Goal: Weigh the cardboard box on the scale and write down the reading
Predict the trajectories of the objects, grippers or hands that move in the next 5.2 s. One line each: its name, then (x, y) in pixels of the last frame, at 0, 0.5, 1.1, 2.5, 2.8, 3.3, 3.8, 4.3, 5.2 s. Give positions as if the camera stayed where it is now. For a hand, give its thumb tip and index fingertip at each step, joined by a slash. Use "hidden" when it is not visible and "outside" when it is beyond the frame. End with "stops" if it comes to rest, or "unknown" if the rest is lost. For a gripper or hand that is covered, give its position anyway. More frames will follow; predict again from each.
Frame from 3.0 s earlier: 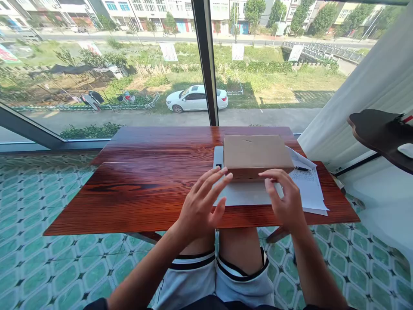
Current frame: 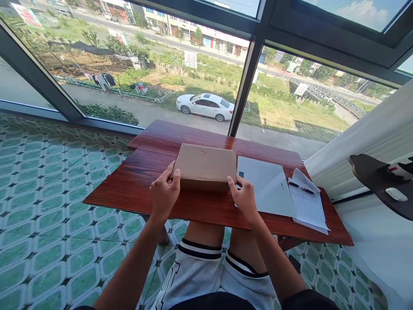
brown cardboard box: (205, 167) (204, 167) (204, 167) (221, 168) stops
black pen: (302, 188) (302, 188) (302, 188) (302, 188) (301, 187) (301, 188) (323, 200) (317, 199) (316, 198)
left hand: (177, 170)/(175, 162) (177, 170)/(175, 162) (175, 169)/(173, 161) (315, 242)/(331, 243) (313, 242)/(325, 238) (312, 242)/(321, 237) (312, 243)/(319, 236) stops
right hand: (229, 177)/(226, 182) (229, 177)/(226, 179) (229, 175)/(227, 181) (318, 190)/(315, 187) (309, 190)/(307, 186) (311, 192)/(306, 189) (309, 188)/(313, 195) (297, 191)/(302, 198) (298, 190)/(302, 198)

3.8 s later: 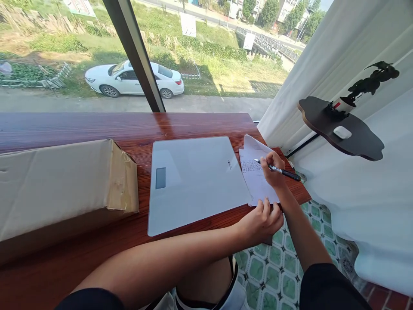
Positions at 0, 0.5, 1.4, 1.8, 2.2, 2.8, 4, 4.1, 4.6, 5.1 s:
black pen: (278, 170) (272, 169) (270, 168) (271, 168) (270, 167) (270, 168) (266, 161) (262, 156) (255, 153) (253, 153)
right hand: (261, 158)/(268, 164) (249, 166)/(257, 172) (250, 164)/(257, 173) (250, 164)/(256, 172) (250, 164)/(256, 173) (251, 163)/(257, 172) (270, 156)/(271, 151) (270, 157)/(271, 151) (267, 158)/(266, 151) (265, 158)/(263, 153)

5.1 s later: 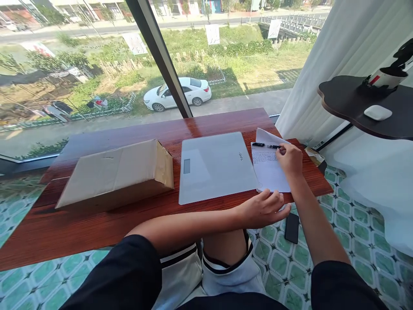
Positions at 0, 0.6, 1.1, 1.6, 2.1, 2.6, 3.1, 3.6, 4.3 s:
brown cardboard box: (118, 176) (118, 176) (118, 176) (118, 176) (118, 176) (122, 177) (120, 178) (115, 177) (152, 166)
left hand: (276, 213)/(288, 206) (144, 205)/(149, 199) (69, 218)/(59, 214) (78, 212)/(79, 206) (60, 207)/(71, 192) (76, 199)/(87, 185) (74, 198)/(88, 184) (58, 201)/(76, 185) (95, 188)/(107, 170)
right hand: (279, 150)/(278, 145) (281, 146)/(281, 151) (284, 146)/(284, 152) (284, 143)/(282, 153) (183, 167)/(193, 158) (147, 182)/(158, 170) (145, 179)/(153, 173) (150, 177)/(156, 170) (193, 169)/(195, 162)

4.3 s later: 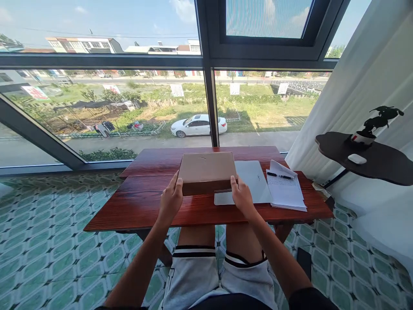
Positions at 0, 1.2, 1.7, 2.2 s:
brown cardboard box: (207, 172) (247, 169) stops
left hand: (180, 179)/(180, 171) (226, 173)/(223, 165) stops
right hand: (233, 177)/(230, 175) (276, 174)/(266, 179) (275, 172)/(266, 177) unknown

